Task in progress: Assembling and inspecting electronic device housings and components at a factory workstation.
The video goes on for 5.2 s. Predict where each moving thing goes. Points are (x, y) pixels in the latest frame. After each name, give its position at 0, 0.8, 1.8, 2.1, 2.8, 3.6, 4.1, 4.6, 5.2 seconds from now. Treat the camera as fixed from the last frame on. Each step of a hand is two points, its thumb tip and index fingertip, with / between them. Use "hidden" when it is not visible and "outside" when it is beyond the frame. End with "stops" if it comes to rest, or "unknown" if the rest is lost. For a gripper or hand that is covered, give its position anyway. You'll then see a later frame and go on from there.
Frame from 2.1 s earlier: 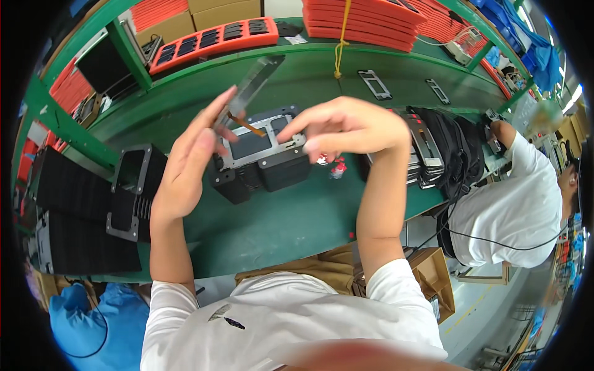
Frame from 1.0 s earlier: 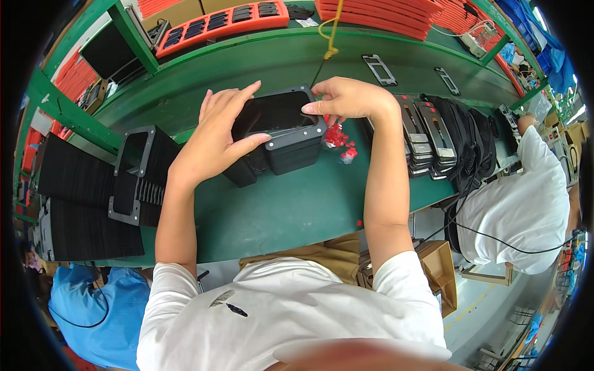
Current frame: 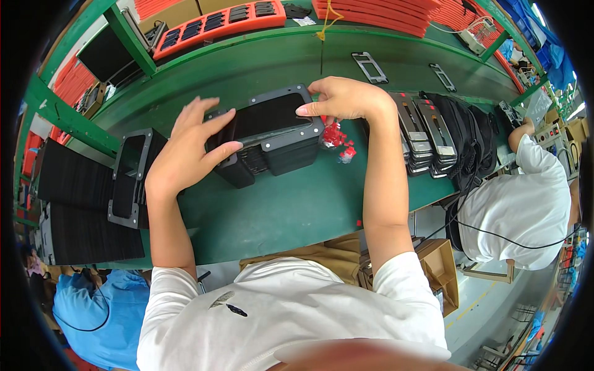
black phone screen with orange flex cable: (263, 117) (251, 122) (256, 108) (176, 130) (123, 178) stops
black fixture tray: (266, 125) (266, 125) (253, 113) (176, 138) (126, 179) stops
silver phone midframe: (369, 67) (369, 67) (369, 67) (369, 67) (369, 67) (292, 81) (285, 82) (262, 123) (243, 132)
thin pick tool on yellow cord: (322, 54) (263, 152) (279, 151) (323, 125) (327, 65) stops
left hand: (236, 142)/(229, 97) (235, 172)/(241, 113) (238, 147)/(239, 101) (184, 161)/(164, 121) (199, 178)/(157, 120) (249, 176)/(211, 112) (251, 177)/(210, 110) (255, 172)/(196, 107) (253, 175)/(209, 114)
right hand: (297, 113)/(317, 105) (269, 165)/(262, 168) (263, 162)/(272, 163) (319, 127)/(322, 141) (356, 32)/(335, 45) (315, 74)/(318, 72) (297, 84)/(308, 84) (293, 112)/(305, 107) (280, 119)/(284, 107)

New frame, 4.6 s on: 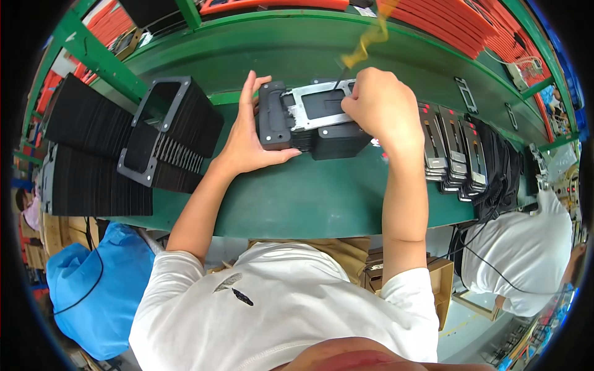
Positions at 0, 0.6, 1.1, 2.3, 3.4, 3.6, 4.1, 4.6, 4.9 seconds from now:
black phone screen with orange flex cable: (430, 137) (430, 137) (430, 137) (353, 221) (311, 142) (283, 113) (334, 98) (328, 103) (327, 102)
silver phone midframe: (323, 104) (304, 108) (312, 107) (353, 123) (353, 123) (353, 123) (353, 123) hidden hidden
left hand: (296, 152)/(249, 69) (293, 154)/(262, 79) (287, 153)/(281, 91) (343, 238)/(367, 216) (257, 142)/(313, 128) (233, 120)/(287, 101) (327, 111)/(311, 61) (316, 121)/(309, 65) (318, 122)/(306, 66)
right hand: (351, 100)/(363, 99) (337, 104)/(343, 93) (344, 95)/(351, 91) (374, 209)/(369, 197) (328, 181)/(308, 161) (377, 125)/(352, 114) (379, 73)/(358, 58) (361, 101)/(353, 70) (357, 102)/(351, 68)

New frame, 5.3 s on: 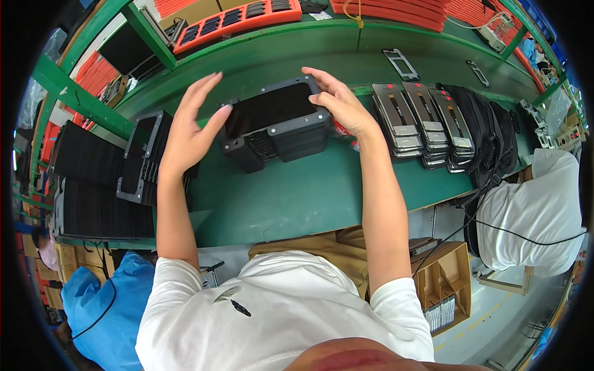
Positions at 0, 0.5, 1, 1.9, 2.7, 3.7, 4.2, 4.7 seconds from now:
black phone screen with orange flex cable: (269, 109) (267, 110) (267, 110) (126, 157) (132, 154) stops
black fixture tray: (273, 118) (273, 118) (273, 118) (130, 159) (135, 156) stops
thin pick tool on yellow cord: (359, 39) (359, 39) (279, 148) (302, 114) (325, 74) stops
left hand: (232, 113)/(221, 72) (229, 123)/(241, 105) (240, 136)/(244, 111) (142, 171)/(114, 163) (254, 145)/(228, 93) (254, 160)/(222, 110) (253, 159)/(221, 111) (253, 163)/(223, 115)
right hand: (311, 97)/(302, 71) (319, 45)/(311, 40) (281, 148)/(292, 168) (315, 104)/(325, 133) (337, 108)/(349, 81) (308, 85)/(299, 86) (308, 84)/(298, 88) (308, 86)/(297, 91)

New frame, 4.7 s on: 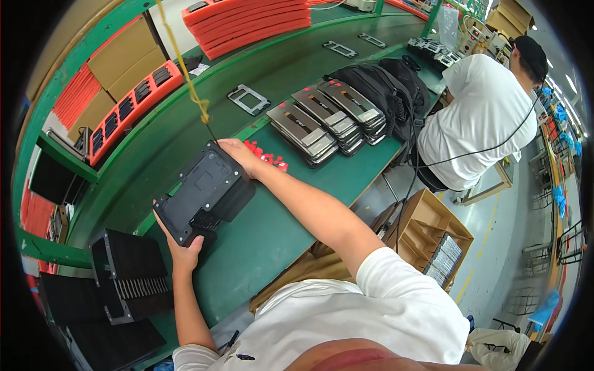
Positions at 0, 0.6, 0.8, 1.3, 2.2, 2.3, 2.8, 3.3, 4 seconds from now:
black phone screen with orange flex cable: (297, 124) (297, 124) (297, 124) (297, 124) (297, 124) (297, 124) (287, 123) (220, 230) (259, 248)
silver phone midframe: (248, 99) (238, 101) (201, 124) (199, 130) (176, 209) (199, 195) stops
left hand: (205, 236)/(159, 207) (211, 237)/(155, 204) (212, 241)/(155, 208) (217, 240)/(158, 204) (202, 235)/(167, 200) (208, 242)/(163, 205) (255, 255)/(238, 233) (264, 259)/(254, 208) (268, 261)/(244, 224)
right hand: (214, 143)/(208, 153) (230, 112)/(236, 105) (219, 119)/(222, 114) (216, 121)/(222, 114) (207, 183)/(222, 172) (219, 163)/(232, 152) (297, 139)/(297, 131) (273, 272)/(254, 257) (273, 251)/(265, 238)

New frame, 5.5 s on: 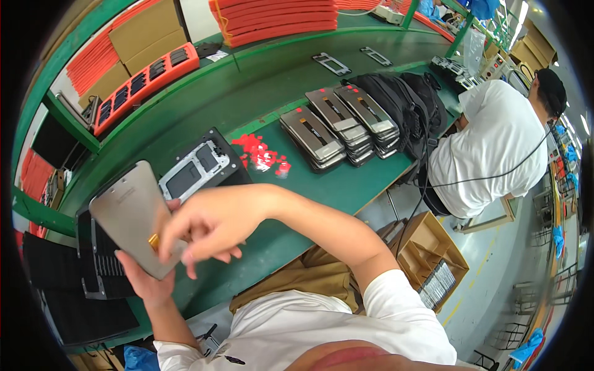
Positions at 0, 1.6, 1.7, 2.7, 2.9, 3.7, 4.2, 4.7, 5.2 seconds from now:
black phone screen with orange flex cable: (139, 219) (199, 166) (197, 166) (197, 170) (196, 174) stops
thin pick tool on yellow cord: (235, 58) (235, 58) (235, 58) hidden hidden (162, 195) (181, 239) (195, 225) (195, 227)
left hand: (111, 248)/(140, 197) (198, 188)/(172, 141) (197, 189)/(170, 142) (199, 191)/(175, 146) (190, 192)/(164, 145) (168, 223)/(161, 197) (176, 240)/(163, 183) (172, 236)/(163, 180) (183, 222)/(166, 181)
right hand: (179, 249)/(160, 245) (217, 149)/(238, 146) (216, 149)/(237, 147) (217, 153)/(240, 147) (216, 155)/(238, 150) (162, 209)/(167, 214) (183, 249)/(203, 242) (192, 240)/(204, 234) (191, 230)/(201, 233)

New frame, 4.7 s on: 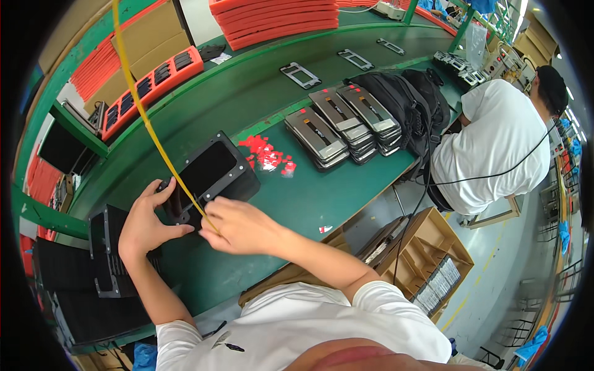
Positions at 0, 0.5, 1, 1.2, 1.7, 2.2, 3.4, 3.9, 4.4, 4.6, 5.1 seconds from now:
black phone screen with orange flex cable: (200, 174) (203, 176) (157, 193) (97, 235) (93, 264) (93, 264) (93, 264) (94, 254) (96, 250) (93, 244) (93, 270)
black fixture tray: (204, 180) (206, 182) (151, 205) (95, 244) (97, 266) (97, 266) (97, 266) (99, 255) (100, 252) (98, 245) (97, 271)
thin pick tool on yellow cord: (208, 223) (207, 223) (200, 200) (203, 171) (228, 158) (168, 142) stops
left hand: (185, 234)/(175, 181) (195, 220)/(179, 181) (171, 220)/(147, 191) (123, 264)/(92, 249) (116, 267)/(87, 260) (148, 192)/(114, 173) (141, 199)/(125, 175) (116, 255)/(91, 249) (111, 241)/(79, 236) (112, 234)/(82, 230) (157, 189)/(117, 166)
right hand: (204, 237)/(215, 232) (203, 228)/(213, 230) (197, 181)/(208, 199) (212, 151)/(224, 178) (222, 129)/(227, 143) (197, 205)/(187, 187) (175, 276)/(155, 276) (199, 204)/(190, 191) (196, 214)/(187, 203) (201, 212)/(193, 201) (181, 268)/(163, 257)

